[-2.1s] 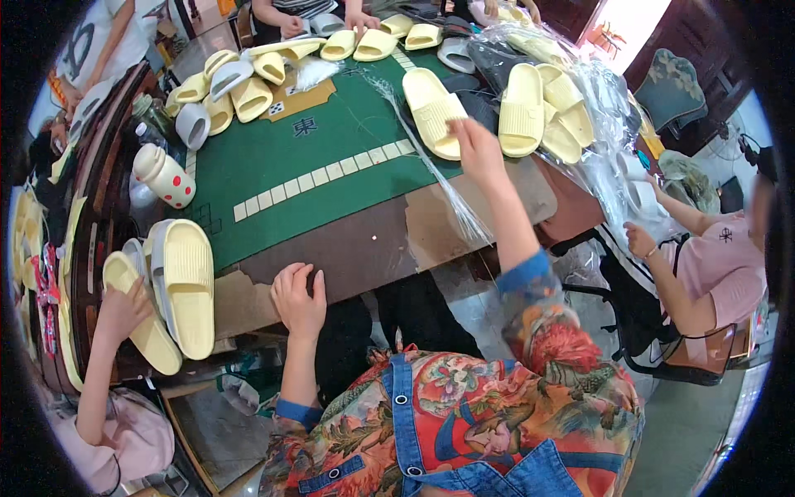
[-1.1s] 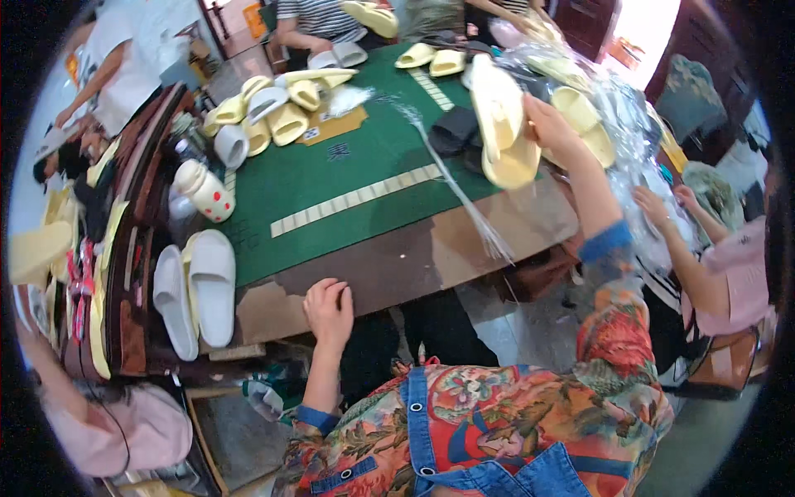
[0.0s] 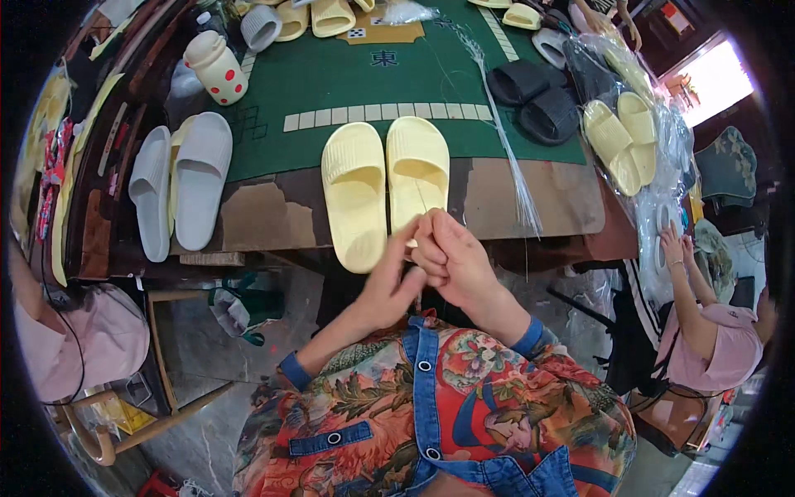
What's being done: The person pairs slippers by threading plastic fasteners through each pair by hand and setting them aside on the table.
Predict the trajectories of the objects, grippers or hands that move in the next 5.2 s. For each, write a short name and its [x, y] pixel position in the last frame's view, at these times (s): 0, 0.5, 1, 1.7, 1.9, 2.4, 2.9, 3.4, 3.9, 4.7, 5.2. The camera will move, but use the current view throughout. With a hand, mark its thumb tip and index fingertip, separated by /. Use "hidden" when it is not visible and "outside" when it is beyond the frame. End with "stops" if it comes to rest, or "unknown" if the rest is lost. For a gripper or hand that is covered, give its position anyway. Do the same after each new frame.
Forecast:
thin clear plastic fastener: [422, 205] [492, 140] hidden hidden hidden hidden hidden hidden hidden hidden hidden
left hand: [415, 257]/[419, 251] [445, 279]/[457, 265] [314, 207]/[321, 212] [409, 135]/[399, 138] [406, 123]/[402, 121] [426, 203]/[412, 186] [421, 222]/[409, 204] [361, 216]/[360, 215] [278, 205]/[280, 205] [353, 168]/[350, 165] [346, 156]/[352, 122]
right hand: [448, 209]/[435, 230] [516, 163]/[496, 151] [506, 201]/[495, 196] [416, 160]/[413, 154] [417, 159]/[414, 154] [419, 157]/[415, 152] [418, 154]/[416, 149] [414, 156]/[415, 149] [415, 160]/[413, 152] [406, 158]/[404, 158] [409, 172]/[407, 171]

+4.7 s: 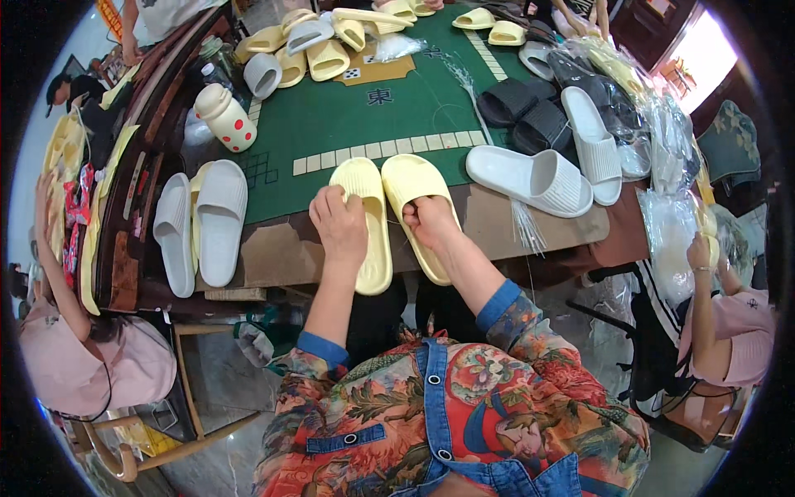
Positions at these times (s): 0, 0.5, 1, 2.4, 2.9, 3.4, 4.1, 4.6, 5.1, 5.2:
yellow slipper: [365, 224] [363, 217] [366, 217] [351, 194] [252, 184] [247, 187] [254, 195] stops
yellow slipper: [421, 214] [424, 220] [420, 207] [415, 218] [303, 210] [288, 216] stops
light grey slipper: [530, 180] [530, 180] [530, 180] [530, 180] [530, 180] [530, 180] [530, 180] [536, 192] [453, 254] [438, 264]
light grey slipper: [593, 144] [593, 144] [593, 144] [593, 144] [593, 144] [593, 144] [595, 134] [578, 136] [448, 145] [400, 163]
left hand: [357, 206]/[354, 203] [351, 193]/[353, 162] [360, 194]/[355, 163] [390, 209]/[373, 194] [276, 198]/[266, 192] [271, 205]/[255, 194] [397, 260]/[397, 252] [404, 260]/[401, 253] [367, 206]/[357, 191] [367, 196]/[353, 177]
right hand: [407, 191]/[406, 191] [411, 203]/[409, 203] [408, 198]/[404, 201] [414, 167]/[413, 166] [439, 183]/[436, 185] [462, 189]/[463, 189] [558, 149]/[572, 145] [563, 169]/[571, 168] [483, 182]/[483, 177] [451, 190]/[446, 186]

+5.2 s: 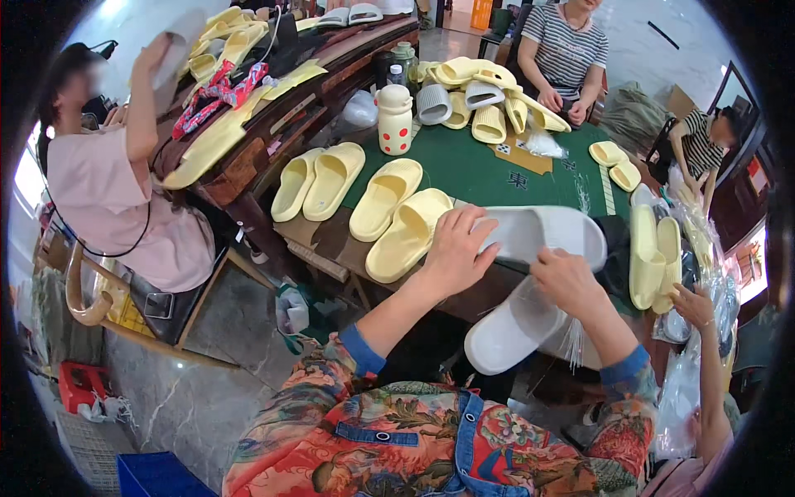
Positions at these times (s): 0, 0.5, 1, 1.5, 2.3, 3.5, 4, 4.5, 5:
light grey slipper: [515, 326] [515, 283] [519, 279] [505, 290] [503, 288] [497, 274] [345, 201] [352, 201] [352, 201]
light grey slipper: [542, 237] [485, 225] [485, 242] [455, 264] [451, 288] [454, 210] [311, 168] [313, 178] [313, 178]
left hand: [493, 248]/[492, 229] [463, 265]/[461, 248] [482, 286]/[481, 263] [511, 277]/[504, 281] [437, 292]/[433, 268] [465, 247]/[461, 232] [330, 180]/[320, 169] [463, 273]/[466, 264] [483, 286]/[481, 285]
right hand: [546, 278]/[545, 273] [539, 294]/[554, 281] [537, 280]/[551, 268] [530, 283]/[538, 275] [528, 285]/[535, 275] [576, 289]/[560, 286] [560, 287]/[547, 288] [564, 283]/[555, 284] [650, 281]/[652, 289]

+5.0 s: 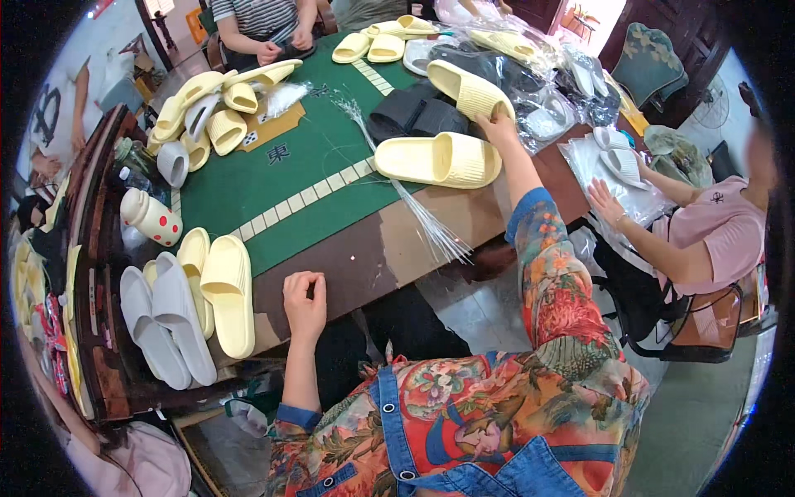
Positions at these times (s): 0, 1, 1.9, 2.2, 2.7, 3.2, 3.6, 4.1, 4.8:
yellow slipper: [439, 160] [418, 181] [358, 251] [368, 276] [367, 274] [350, 245] stops
yellow slipper: [471, 92] [486, 131] [296, 240] [310, 259] [305, 278] [303, 276] [312, 280] [303, 283] [304, 282]
thin clear plastic fastener: hidden hidden [294, 157] [353, 171] hidden hidden hidden hidden hidden
left hand: [320, 277]/[319, 277] [326, 278]/[323, 278] [293, 283]/[259, 266] [288, 295]/[273, 281] [295, 294]/[271, 277] [267, 257]/[256, 248] [286, 216]/[274, 222] [284, 211]/[276, 218] [326, 240]/[317, 224]
right hand: [482, 113]/[492, 116] [482, 157]/[483, 158] [324, 164]/[322, 157] [373, 173]/[369, 175] [385, 264]/[390, 225] [362, 220]/[362, 199] [361, 223]/[362, 203] [352, 225]/[354, 205] [350, 226]/[356, 203]

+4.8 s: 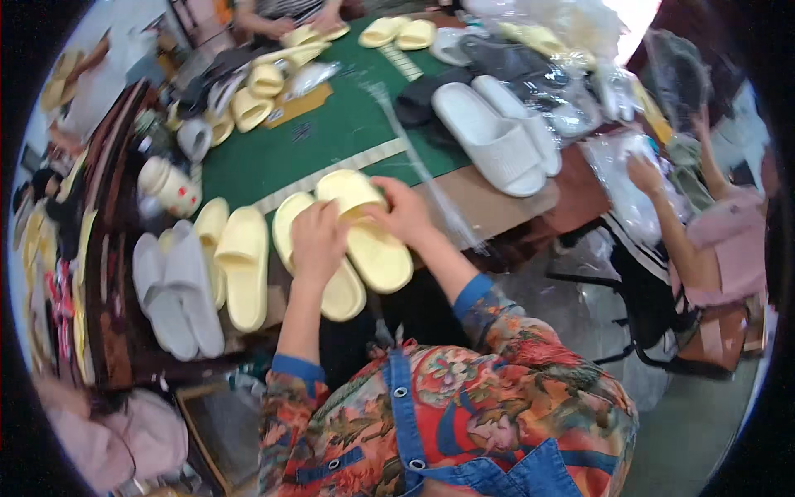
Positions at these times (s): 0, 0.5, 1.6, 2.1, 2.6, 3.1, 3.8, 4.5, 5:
yellow slipper: [365, 229] [361, 227] [361, 226] [368, 233] [240, 265] [189, 279] stops
yellow slipper: [320, 258] [322, 258] [311, 252] [308, 250] [184, 274] [152, 305] [158, 303] stops
left hand: [345, 219]/[338, 203] [335, 213]/[331, 201] [351, 233]/[324, 235] [335, 233]/[321, 234] [207, 285]/[195, 279] [169, 293]/[161, 296] unknown
right hand: [370, 207]/[378, 185] [393, 251]/[405, 254] [394, 202]/[383, 191] [409, 190]/[400, 185] [404, 194]/[395, 190] [400, 196]/[391, 192] [406, 188]/[397, 182] [411, 195]/[403, 189] [434, 185]/[424, 182]

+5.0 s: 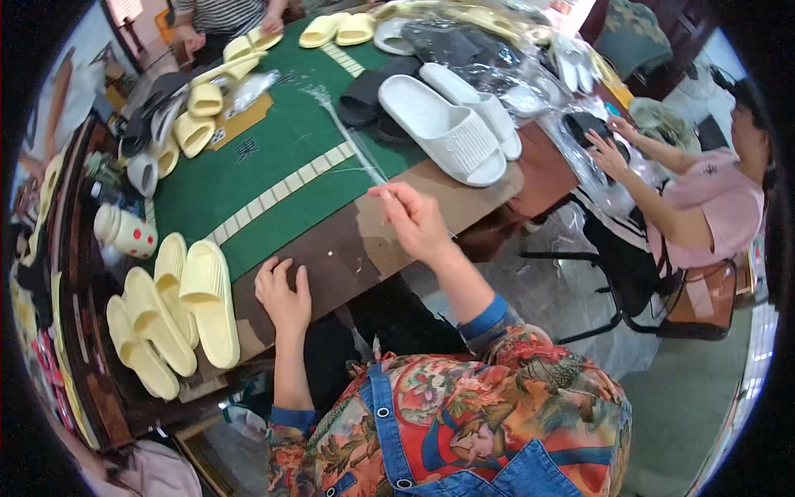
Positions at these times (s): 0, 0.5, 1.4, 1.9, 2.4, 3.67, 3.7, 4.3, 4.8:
light grey slipper: [441, 129] [440, 135] [300, 185] [312, 233] [315, 239] [318, 237] [318, 237] [319, 240] [135, 307]
light grey slipper: [475, 106] [466, 98] [346, 326] [260, 261] [253, 260] [265, 249] [260, 254] [262, 253] [98, 338]
thin clear plastic fastener: [370, 174] hidden hidden hidden hidden [277, 105] [264, 137] [312, 153] [313, 157]
left hand: [300, 270]/[286, 261] [298, 273]/[290, 267] [366, 322]/[304, 301] [233, 259]/[237, 255] [292, 264]/[273, 243] [320, 263]/[285, 240] [317, 264]/[283, 242] [296, 231]/[280, 229] [120, 310]/[110, 315]
right hand: [388, 190]/[378, 189] [451, 134]/[457, 113] [380, 193]/[348, 236] [301, 215]/[290, 223] [319, 243]/[318, 232] [266, 146]/[270, 143] [267, 154]/[270, 150] [339, 159]/[333, 160] [325, 175]/[321, 181]

